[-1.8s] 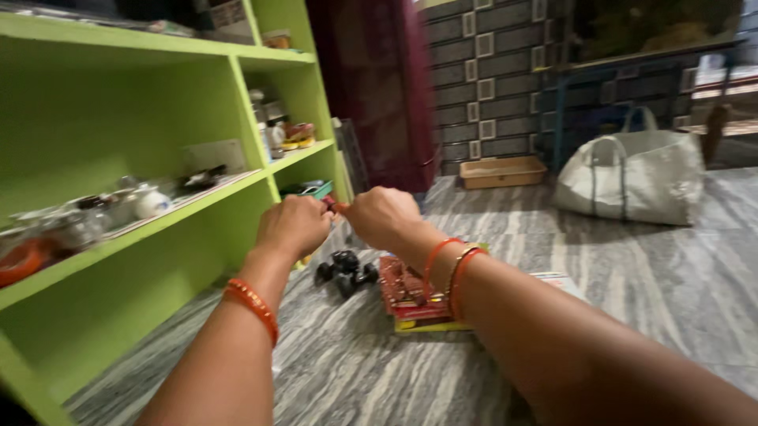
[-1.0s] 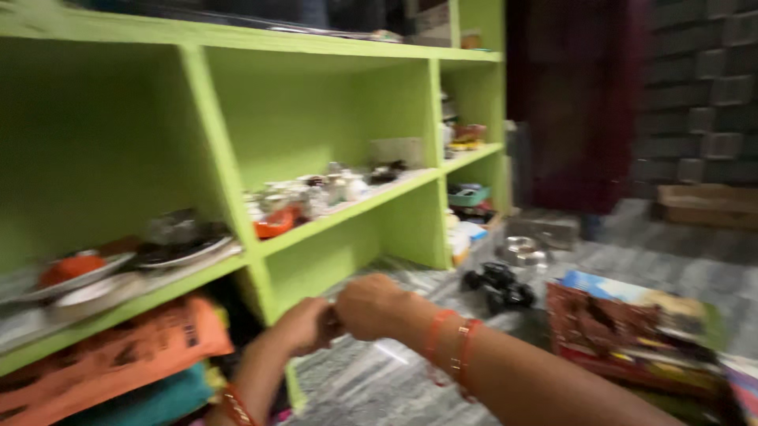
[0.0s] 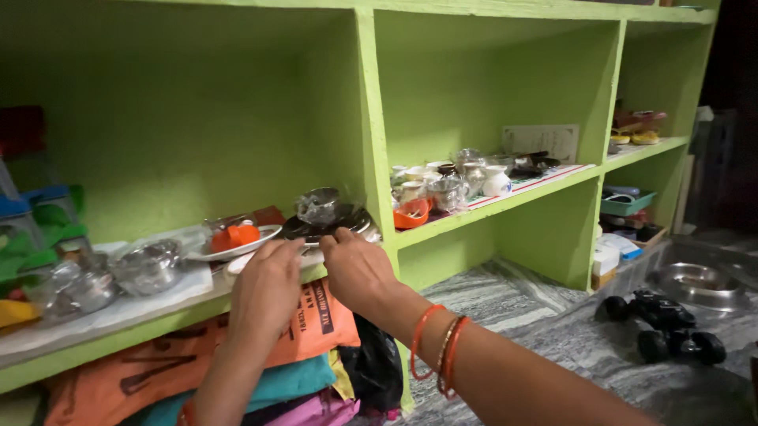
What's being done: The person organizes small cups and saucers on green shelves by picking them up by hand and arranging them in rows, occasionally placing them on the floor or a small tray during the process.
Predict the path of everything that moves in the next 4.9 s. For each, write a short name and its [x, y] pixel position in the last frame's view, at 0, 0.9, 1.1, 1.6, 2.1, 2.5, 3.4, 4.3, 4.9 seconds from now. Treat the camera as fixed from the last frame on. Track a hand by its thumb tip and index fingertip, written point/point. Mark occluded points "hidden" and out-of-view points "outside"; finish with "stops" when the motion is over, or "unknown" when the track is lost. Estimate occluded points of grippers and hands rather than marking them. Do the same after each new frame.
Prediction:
small plastic-wrapped glass cup: [319, 207] [317, 207] [321, 207] [324, 212] [347, 238] [370, 298] outside outside hidden
left hand: [297, 257]/[301, 242] [296, 222]/[306, 205] [296, 225]/[303, 212] [330, 293]/[330, 263] [336, 303]/[330, 261] [352, 304]/[339, 261] [356, 351]/[344, 317] [351, 351]/[347, 308] [351, 294]/[332, 253]
right hand: [336, 265]/[327, 249] [335, 221]/[328, 201] [333, 220]/[325, 204] [335, 214]/[336, 209] [365, 246]/[368, 236] [382, 303]/[385, 295] outside outside [362, 228]/[360, 228]

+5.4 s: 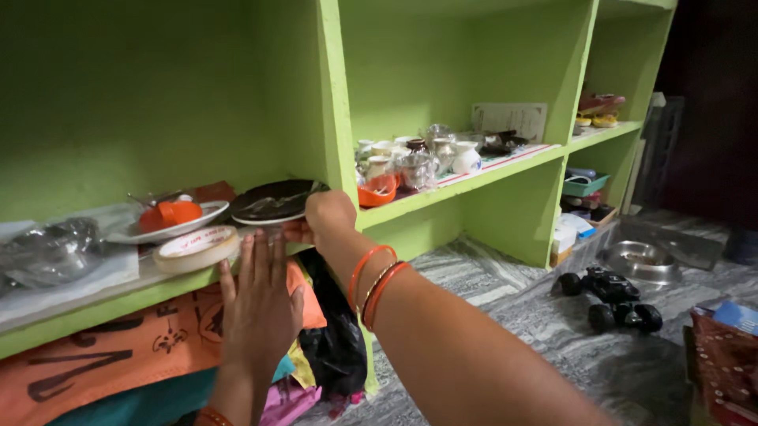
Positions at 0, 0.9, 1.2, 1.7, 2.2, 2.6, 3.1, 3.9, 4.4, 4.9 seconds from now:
black saucer stacked on a white saucer: [278, 201] [284, 209] [304, 224] [362, 295] [405, 394] outside outside outside outside outside
left hand: [302, 288]/[276, 235] [284, 296]/[276, 243] [297, 323]/[295, 263] [324, 404]/[348, 333] outside outside outside outside outside [290, 413]/[284, 351]
right hand: [311, 202]/[297, 205] [310, 220]/[295, 219] [342, 237]/[324, 242] [405, 304]/[386, 309] [447, 414]/[449, 392] outside outside outside outside [333, 329]/[327, 310]

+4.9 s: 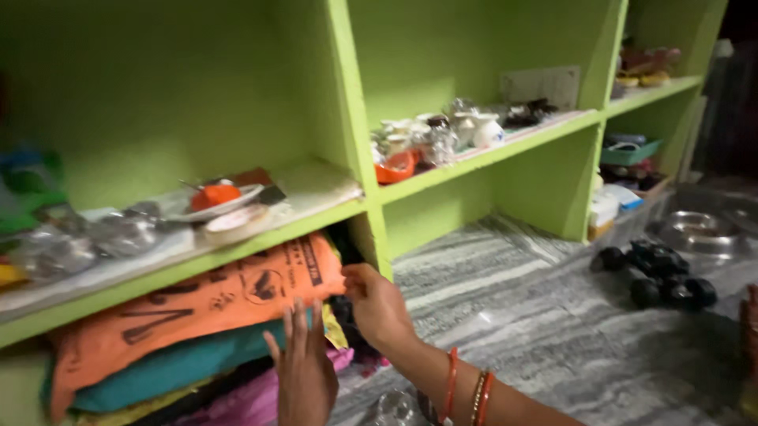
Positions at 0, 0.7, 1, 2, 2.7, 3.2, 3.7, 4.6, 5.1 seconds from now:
roll of masking tape: [236, 224] [236, 224] [255, 210] [296, 179] [294, 163] stops
white saucer with orange-and-glass cup: [216, 199] [216, 199] [216, 199] [216, 199] [214, 193] [217, 195] [232, 197] [315, 287] [362, 357]
left hand: [320, 352]/[314, 302] [208, 262]/[186, 210] [213, 253]/[192, 210] [226, 261]/[225, 208] [239, 259]/[225, 206] [236, 260]/[204, 202] [241, 270]/[196, 208] [276, 319]/[285, 304] [335, 394]/[337, 372]
right hand: [353, 286]/[348, 271] [225, 194]/[219, 183] [201, 209]/[207, 198] [292, 178]/[291, 174] [241, 206]/[230, 186] [224, 207]/[231, 193] [255, 205]/[250, 194] [362, 321]/[358, 307] [427, 353]/[425, 345]

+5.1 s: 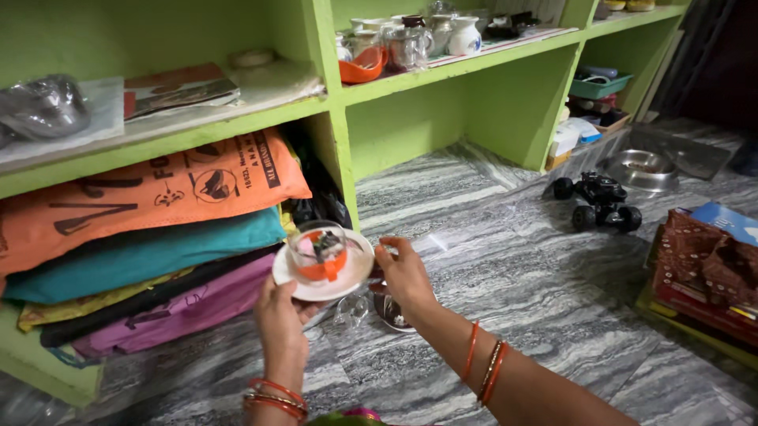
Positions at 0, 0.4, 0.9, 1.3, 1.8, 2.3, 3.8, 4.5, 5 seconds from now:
white saucer with orange-and-glass cup: [322, 262] [357, 323] [369, 365] [342, 372] [326, 365] [321, 352] hidden hidden hidden
plastic-wrapped glass and steel cup: [45, 108] [45, 108] [45, 108] [45, 108] [45, 108] [45, 108] [45, 108] [52, 94] [97, 83]
left hand: [290, 282]/[294, 264] [331, 339]/[329, 327] [339, 380]/[341, 369] [324, 387]/[325, 377] [316, 382]/[315, 371] [314, 376]/[309, 363] [28, 116]/outside [73, 121]/outside [57, 118]/outside
right hand: [380, 249]/[379, 244] [391, 328]/[387, 328] [402, 374]/[404, 362] [378, 377]/[380, 365] [360, 366]/[360, 355] [347, 364]/[352, 350] [122, 109]/[110, 84] [49, 113]/[34, 72] [84, 72]/[124, 76]

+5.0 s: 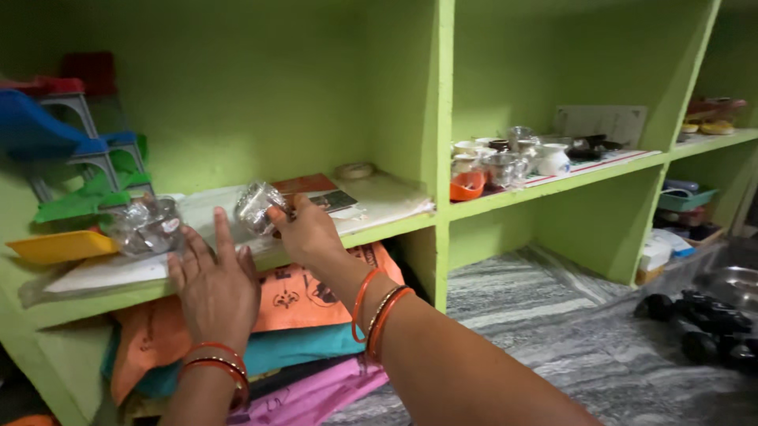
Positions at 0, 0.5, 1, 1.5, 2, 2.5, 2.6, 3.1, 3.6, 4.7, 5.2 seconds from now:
plastic-wrapped glass and steel cup: [261, 208] [373, 280] [452, 407] outside outside outside outside stops
plastic-wrapped glass and steel cup: [146, 226] [146, 226] [146, 226] [146, 226] [146, 226] [146, 226] [146, 226] [146, 226] [146, 226] [146, 226] [169, 233]
left hand: [245, 249]/[217, 211] [326, 306]/[303, 251] outside/[417, 391] outside outside outside outside outside outside/[316, 389] [132, 317]/[105, 251] [153, 315]/[129, 258]
right hand: [271, 211]/[292, 208] [395, 281]/[392, 278] [469, 419]/[471, 409] outside outside outside outside outside/[469, 394] [365, 374]/[351, 335] [163, 267]/[163, 206] [190, 257]/[153, 212]

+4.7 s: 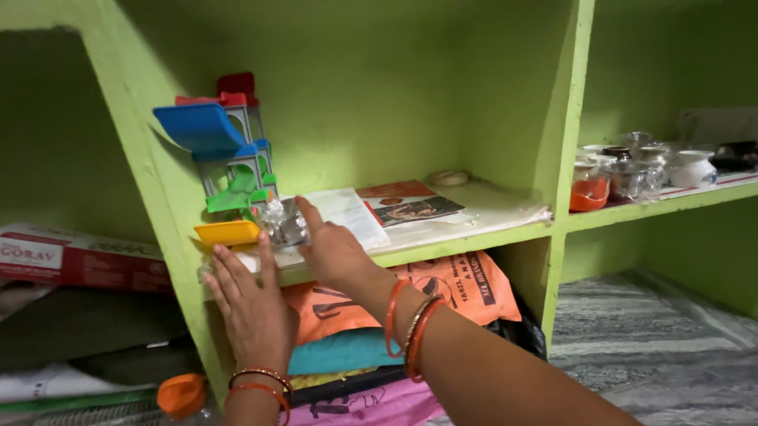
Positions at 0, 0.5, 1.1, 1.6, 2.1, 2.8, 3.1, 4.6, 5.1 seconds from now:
plastic-wrapped glass and steel cup: [283, 221] [293, 224] [305, 216] [330, 209] [428, 245] outside outside outside outside
left hand: [273, 293]/[261, 233] [286, 293]/[275, 241] [287, 292]/[279, 239] [279, 293]/[266, 242] [365, 328]/[339, 255] outside outside outside outside
right hand: [301, 251]/[302, 198] [317, 244]/[290, 203] [319, 234]/[321, 221] [350, 232]/[345, 218] [481, 276]/[472, 246] outside outside outside outside

